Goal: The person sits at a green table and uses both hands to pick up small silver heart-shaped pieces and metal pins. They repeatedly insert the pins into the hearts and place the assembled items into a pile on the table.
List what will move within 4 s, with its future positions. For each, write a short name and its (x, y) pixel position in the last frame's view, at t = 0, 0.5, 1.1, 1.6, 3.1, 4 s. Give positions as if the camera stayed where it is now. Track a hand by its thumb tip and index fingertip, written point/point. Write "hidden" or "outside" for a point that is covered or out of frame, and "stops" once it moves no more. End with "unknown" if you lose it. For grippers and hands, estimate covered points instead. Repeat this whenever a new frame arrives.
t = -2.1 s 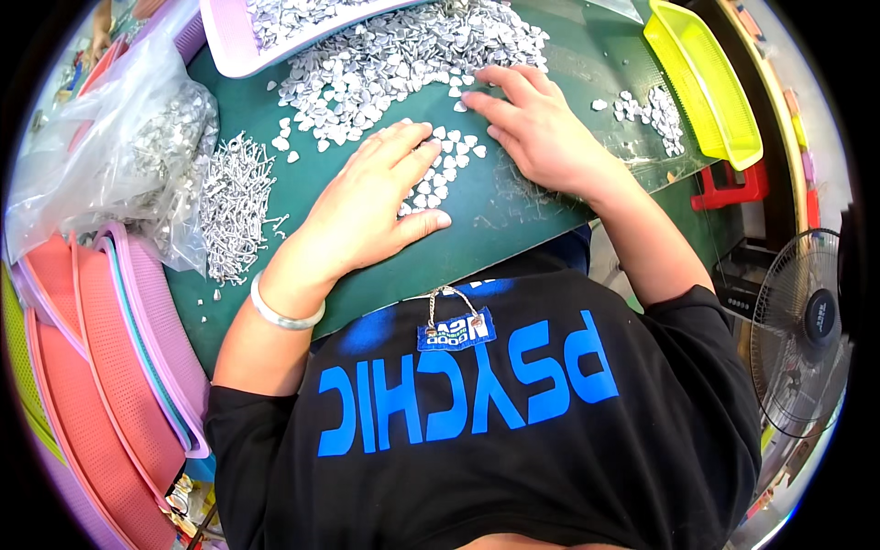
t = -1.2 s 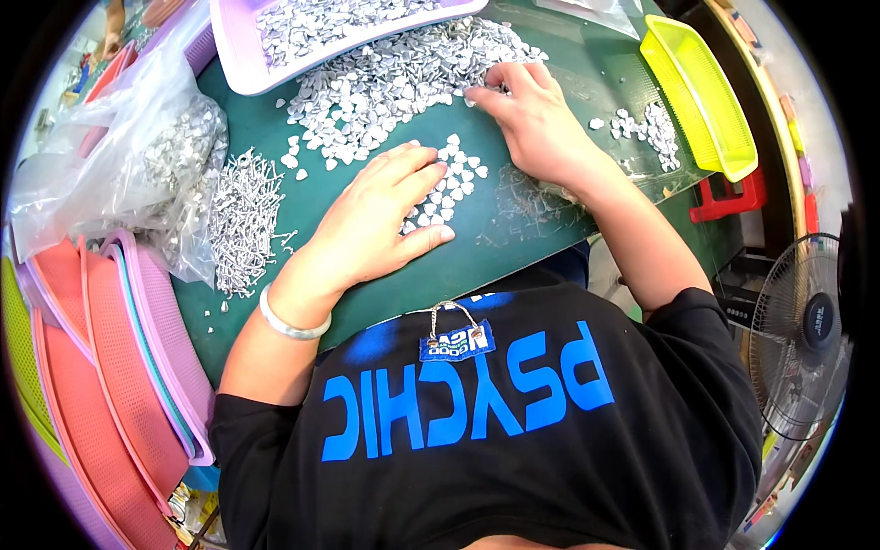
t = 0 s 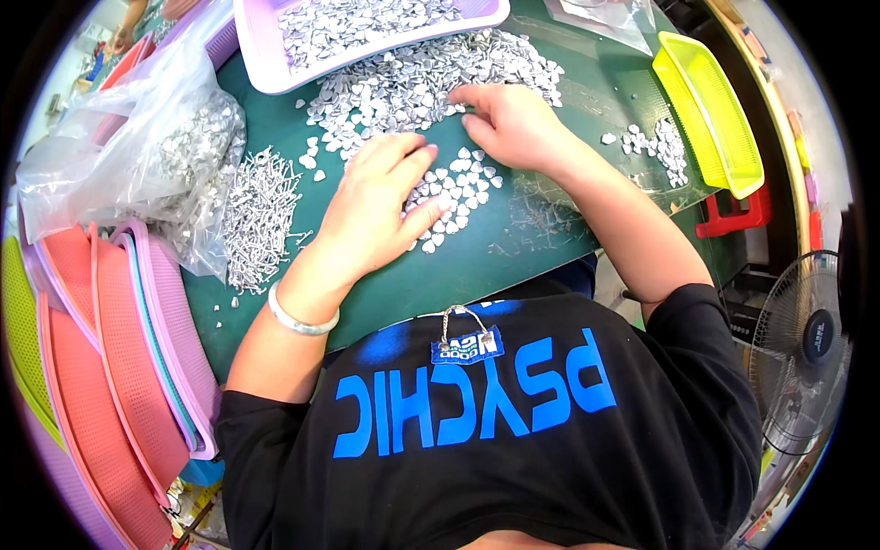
small silver heart piece: hidden (439, 131) (459, 141) (460, 142) (460, 142) hidden
left hand: (438, 204)/(431, 152) (414, 167)/(417, 145) (409, 159)/(437, 140) (409, 144)/(431, 126) (416, 141)/(436, 128) (427, 148)/(429, 138)
right hand: (471, 121)/(452, 104) (453, 128)/(445, 119) (465, 129)/(460, 125) (466, 128)/(457, 123) (477, 120)/(460, 113) (473, 124)/(461, 118)

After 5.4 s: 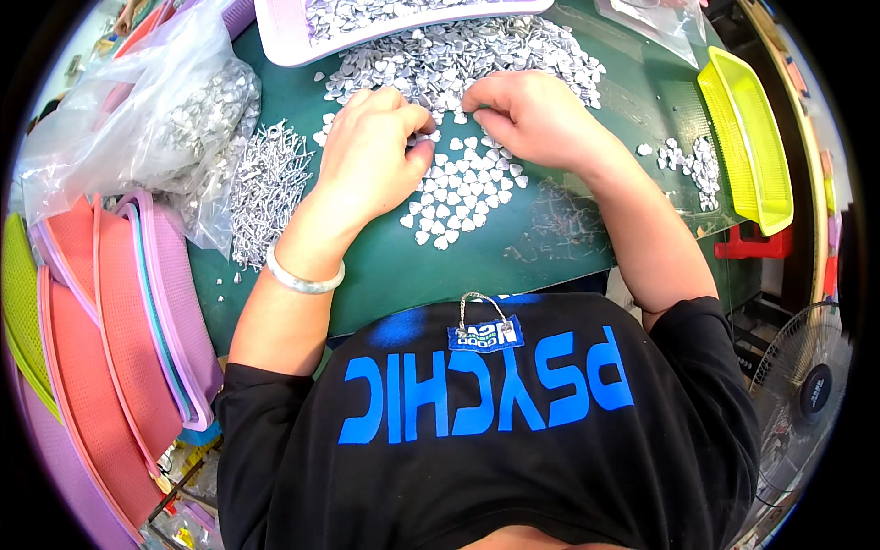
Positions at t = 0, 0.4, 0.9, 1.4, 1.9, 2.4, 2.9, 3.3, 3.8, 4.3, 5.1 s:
left hand: (423, 144)/(426, 128) (407, 143)/(416, 130) (407, 135)/(418, 125) (410, 133)/(427, 126) (411, 131)/(432, 122) (406, 132)/(427, 121) (403, 132)/(421, 121) (387, 125)/(404, 117) (405, 142)/(414, 134) (409, 139)/(407, 134) (369, 151)/(386, 139)
right hand: (485, 117)/(471, 114) (479, 128)/(468, 119) (464, 119)/(462, 116) (498, 66)/(479, 64) (489, 117)/(488, 111) (538, 159)/(533, 141) (538, 194)/(542, 185) (501, 119)/(484, 112) (470, 131)/(454, 127) (455, 129)/(445, 123) (443, 137)/(423, 131)

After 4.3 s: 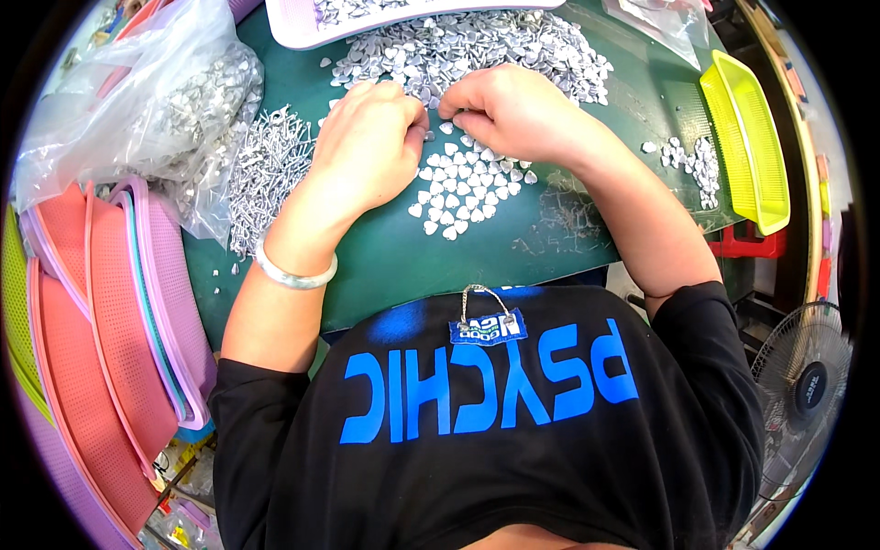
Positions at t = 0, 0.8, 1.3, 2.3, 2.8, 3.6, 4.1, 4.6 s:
small silver heart piece: hidden hidden hidden hidden (404, 135) (412, 133) (422, 139) (421, 138)
left hand: (415, 128)/(414, 123) (374, 139)/(391, 127) (372, 137)/(389, 123) (375, 133)/(390, 123) (371, 132)/(388, 118) (398, 136)/(398, 126) (409, 130)/(403, 124) (366, 128)/(371, 120)
right hand: (463, 120)/(452, 113) (450, 127)/(429, 120) (431, 121)/(428, 117) (449, 109)/(450, 107) (427, 127)/(425, 122) (453, 124)/(437, 120) stops

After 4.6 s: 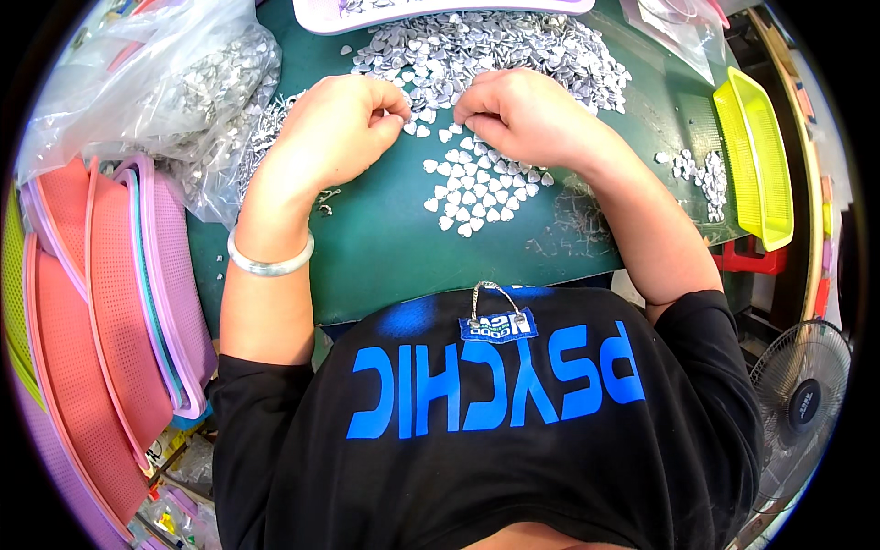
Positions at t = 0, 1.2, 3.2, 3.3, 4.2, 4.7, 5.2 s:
left hand: (390, 121)/(395, 112) (390, 122)/(398, 114) (395, 184)/(393, 181) (414, 192)/(409, 190) (407, 139)/(418, 126) (402, 148)/(419, 132) (390, 141)/(397, 125)
right hand: (474, 121)/(460, 116) (449, 120)/(430, 110) (528, 41)/(490, 30) (530, 46)/(507, 40) (475, 122)/(460, 112) (465, 132)/(456, 128) (462, 129)/(448, 123)

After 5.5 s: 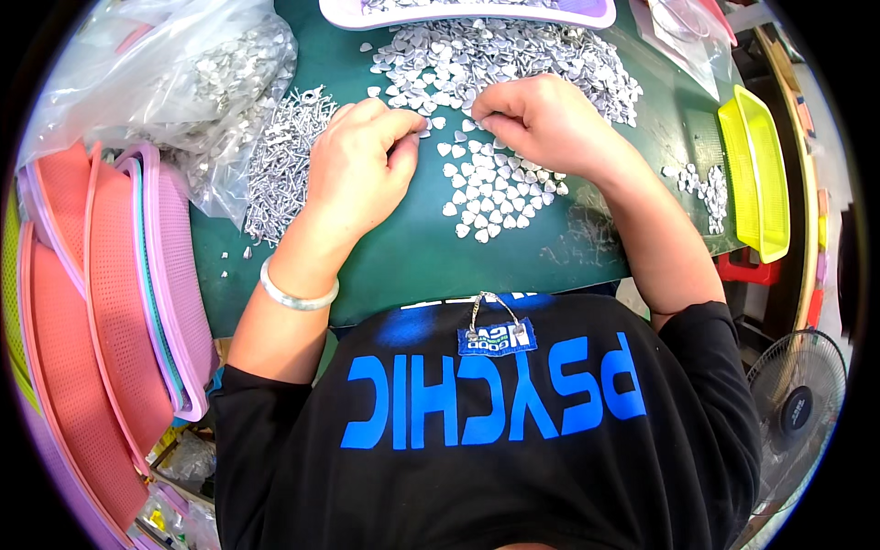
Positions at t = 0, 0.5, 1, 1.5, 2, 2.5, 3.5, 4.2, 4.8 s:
small silver heart piece: hidden hidden (479, 124) (505, 98) (510, 93) hidden hidden hidden hidden
left hand: (411, 139)/(417, 129) (451, 132)/(443, 129) (438, 118)/(437, 114) (438, 139)/(459, 132) (442, 128)/(462, 113) (451, 126)/(452, 115) (425, 122)/(442, 115) (448, 136)/(476, 132) (456, 135)/(480, 130)
right hand: (491, 123)/(479, 116) (504, 118)/(491, 113) (490, 124)/(486, 122) (514, 95)/(509, 92) (518, 87)/(504, 92) (501, 131)/(486, 121) (513, 127)/(501, 123) (507, 107)/(501, 105) (512, 113)/(507, 111)

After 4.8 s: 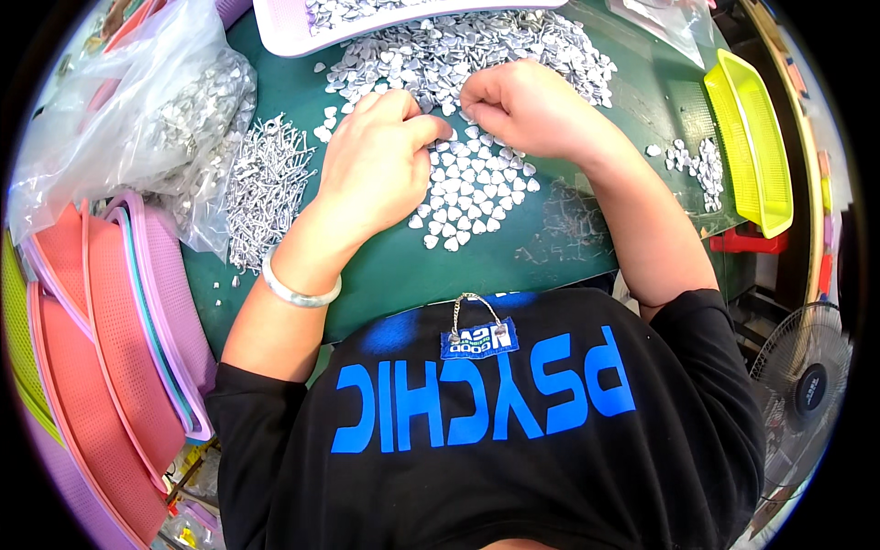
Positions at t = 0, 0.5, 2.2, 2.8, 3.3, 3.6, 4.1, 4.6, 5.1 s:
left hand: (417, 144)/(442, 135) (405, 140)/(428, 131) (371, 129)/(392, 121) (342, 125)/(350, 119) (349, 151)/(359, 137) (365, 155)/(376, 142) (382, 144)/(383, 138) (335, 131)/(336, 122) (351, 161)/(346, 148)
right hand: (475, 111)/(471, 110) (467, 103)/(469, 107) (471, 123)/(458, 111) (438, 121)/(424, 112) (436, 138)/(421, 132) (412, 135)/(399, 138) (444, 116)/(428, 111) (440, 130)/(419, 129) (395, 141)/(388, 143)

